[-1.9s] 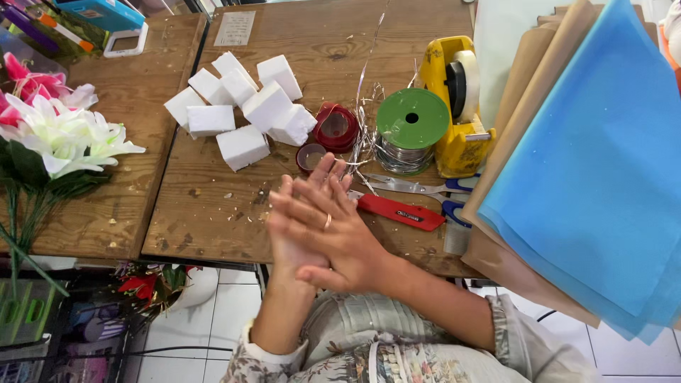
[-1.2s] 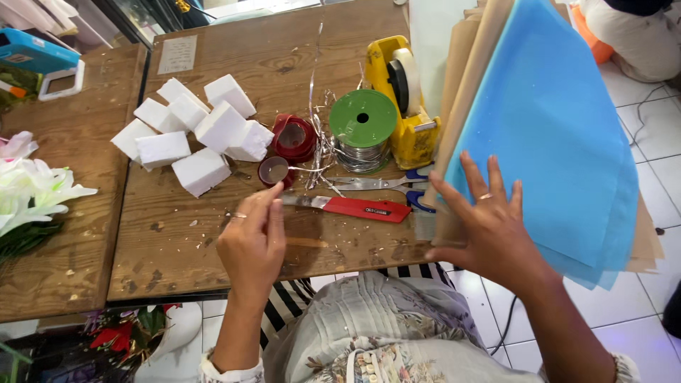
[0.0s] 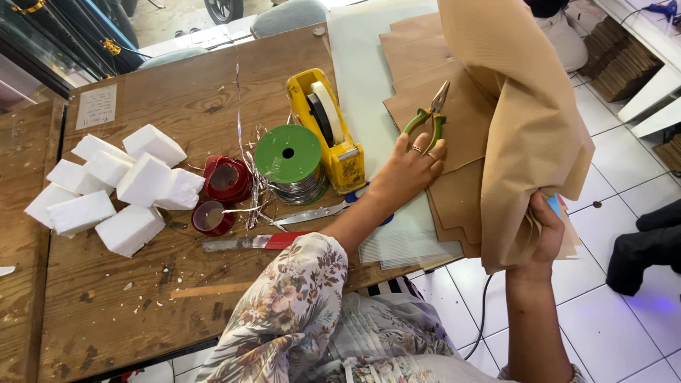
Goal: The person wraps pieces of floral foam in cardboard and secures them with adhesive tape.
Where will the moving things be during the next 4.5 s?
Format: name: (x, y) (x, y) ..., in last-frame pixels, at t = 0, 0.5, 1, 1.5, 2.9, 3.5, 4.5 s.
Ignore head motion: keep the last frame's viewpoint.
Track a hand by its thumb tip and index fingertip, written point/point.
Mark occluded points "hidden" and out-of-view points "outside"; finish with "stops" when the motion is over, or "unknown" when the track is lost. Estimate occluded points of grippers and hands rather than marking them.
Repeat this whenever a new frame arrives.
brown cardboard sheet: (438, 122) (429, 134) (365, 64) (205, 82) outside (190, 277) (163, 305)
green-handled pliers: (431, 113) (400, 117) hidden hidden (208, 168) stops
stack of blue and brown wrapping paper: (529, 133) (547, 133) (514, 149) (453, 148) (271, 271) stops
left hand: (431, 167)/(439, 158) (398, 159)/(413, 152) (265, 116)/(263, 99) (133, 116)/(136, 109) outside (228, 339)/(95, 373) (188, 382)/(189, 371)
right hand: (533, 194)/(530, 174) (549, 190)/(544, 173) (528, 187)/(525, 162) (436, 219)/(431, 193) (358, 256)/(354, 210) (226, 340)/(224, 298) (200, 358)/(211, 351)

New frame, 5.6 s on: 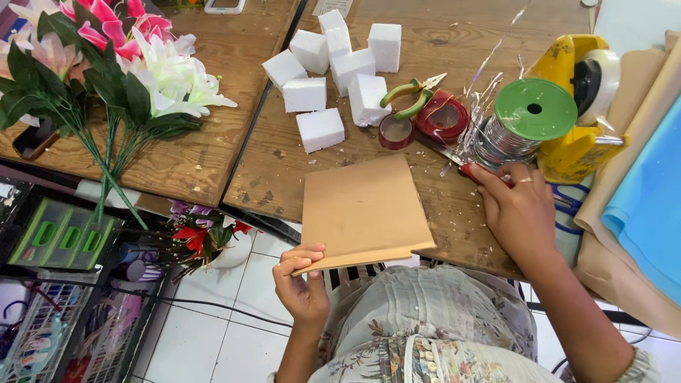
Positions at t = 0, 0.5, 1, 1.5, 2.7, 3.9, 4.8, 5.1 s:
brown cardboard sheet: (364, 213) (368, 205) (363, 206) (361, 205) (370, 214) (369, 187) (365, 160) (293, 199)
red utility knife: (466, 168) (478, 175) stops
left hand: (312, 270)/(307, 265) (331, 264)/(329, 265) (317, 223)/(319, 226) (309, 211)/(313, 215) (345, 239)/(332, 228) (345, 224)/(326, 212) (340, 234)/(286, 208) (194, 299)/(237, 221)
right hand: (485, 187)/(472, 168) (432, 261)/(402, 233) (391, 240)/(426, 242) (384, 241)/(405, 188) (405, 226)/(403, 214) (407, 215)/(411, 204) (401, 203)/(405, 201) (360, 215)/(312, 229)

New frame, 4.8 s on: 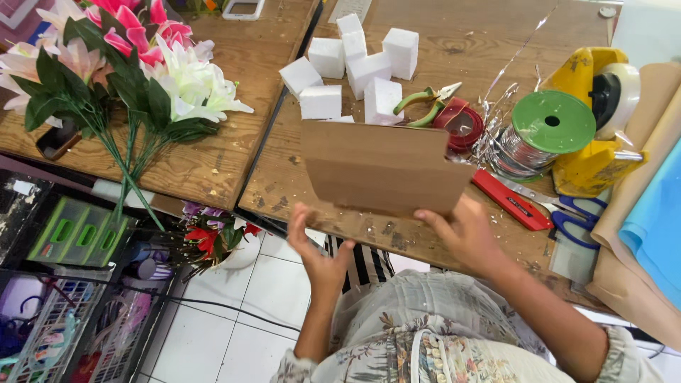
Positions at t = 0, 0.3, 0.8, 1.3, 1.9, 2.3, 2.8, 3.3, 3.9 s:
brown cardboard sheet: (381, 170) (312, 208) (277, 241) (314, 225) (454, 173) (448, 176) (456, 188) (451, 211) (439, 233)
white foam block: (340, 119) (340, 119) (325, 139) (346, 207) (429, 235) (447, 246) (428, 268) (408, 231) (405, 231)
left hand: (355, 243)/(302, 215) (215, 304)/(256, 228) (242, 283)/(243, 269) (313, 266)/(319, 237) (428, 298)/(383, 233) (424, 300)/(403, 213) (448, 305)/(409, 209) (440, 258)/(400, 212) (440, 250)/(386, 210)
right hand: (417, 214)/(420, 212) (377, 225)/(330, 238) (334, 164)/(328, 134) (350, 228)/(378, 172) (416, 262)/(454, 217) (457, 291)/(456, 228) (459, 345)/(426, 249) (425, 302)/(415, 195) (433, 276)/(429, 207)

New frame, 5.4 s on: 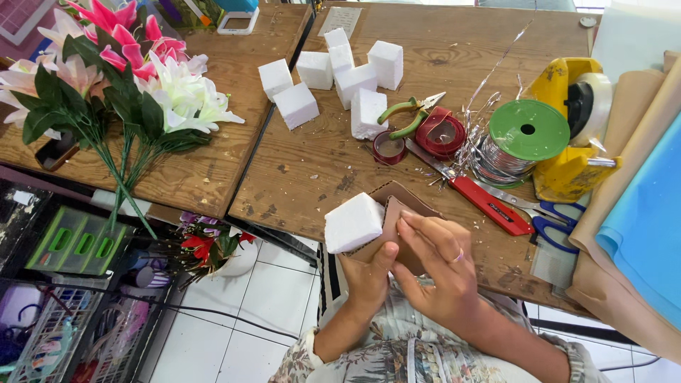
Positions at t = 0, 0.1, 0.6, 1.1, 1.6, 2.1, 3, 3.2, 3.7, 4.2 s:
brown cardboard sheet: (392, 226) (397, 229) (419, 253) (408, 250) (403, 234) (419, 236) (477, 213) (489, 211) (501, 224) (516, 259)
white foam block: (354, 223) (359, 225) (378, 246) (375, 239) (370, 207) (406, 208) (561, 239) (580, 229) (599, 246) (632, 299)
left hand: (391, 244)/(356, 210) (390, 254)/(355, 216) (404, 289)/(414, 209) (417, 281)/(406, 212) (424, 237)/(409, 203) (448, 264)/(441, 199) (504, 245)/(523, 215) (523, 248)/(534, 210) (539, 262)/(549, 219) (541, 289)/(569, 261)
right hand: (394, 256)/(401, 224) (400, 254)/(406, 222) (423, 272)/(415, 234) (420, 253)/(424, 232) (390, 275)/(429, 209) (409, 279)/(440, 216) (594, 151)/(595, 160) (596, 252)/(593, 257) (561, 260)/(570, 275) (596, 195)/(613, 159)

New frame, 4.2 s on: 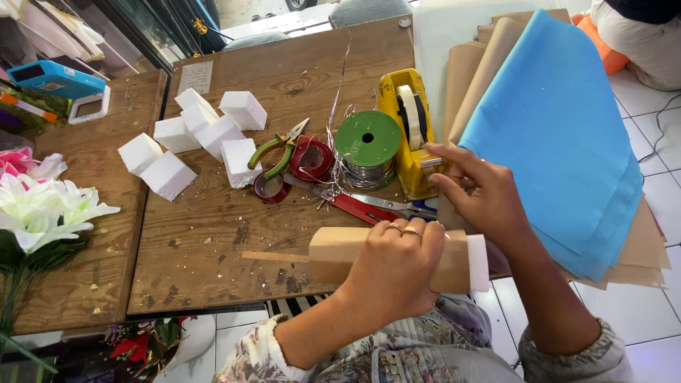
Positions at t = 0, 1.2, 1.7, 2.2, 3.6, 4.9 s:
brown cardboard sheet: (388, 261) (344, 260) (346, 237) (350, 234) (391, 220) (420, 288)
white foam block: (478, 263) (411, 255) (399, 223) (411, 219) (317, 222) (317, 277)
left hand: (418, 278)/(424, 249) (386, 274)/(378, 224) (386, 250)/(365, 206) (398, 230)/(374, 199) (384, 214)/(371, 210) (405, 313)/(399, 257)
right hand: (433, 180)/(430, 148) (418, 217)/(407, 221) (392, 265)/(396, 277) (380, 293)/(392, 241) (422, 145)/(425, 158) (436, 208)/(436, 189)

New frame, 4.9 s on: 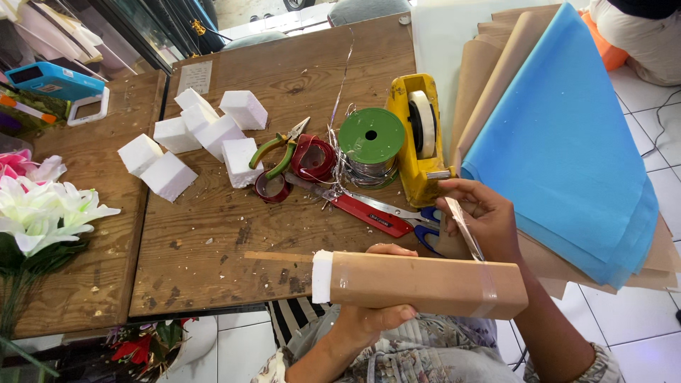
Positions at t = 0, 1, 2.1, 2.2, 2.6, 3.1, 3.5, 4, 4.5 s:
brown cardboard sheet: (426, 285) (387, 243) (389, 236) (394, 234) (417, 241) (428, 222) (440, 209) (441, 211) (466, 268)
white foam block: (321, 277) (295, 250) (305, 245) (310, 240) (339, 234) (350, 221) (353, 212) (356, 217) (363, 257)
left hand: (411, 310)/(403, 255) (375, 261)/(361, 233) (392, 258)/(368, 228) (387, 253)/(371, 224) (389, 251)/(385, 230) (403, 226)/(397, 215) (401, 210)/(407, 206) (411, 210)/(412, 213) (428, 295)/(417, 249)
right hand: (439, 205)/(439, 185) (417, 195)/(421, 199) (534, 243)/(480, 195) (486, 263)/(525, 178) (448, 257)/(430, 220) (439, 161)/(451, 177) (441, 296)/(445, 302) (440, 215)/(438, 226) (435, 199)/(438, 174)

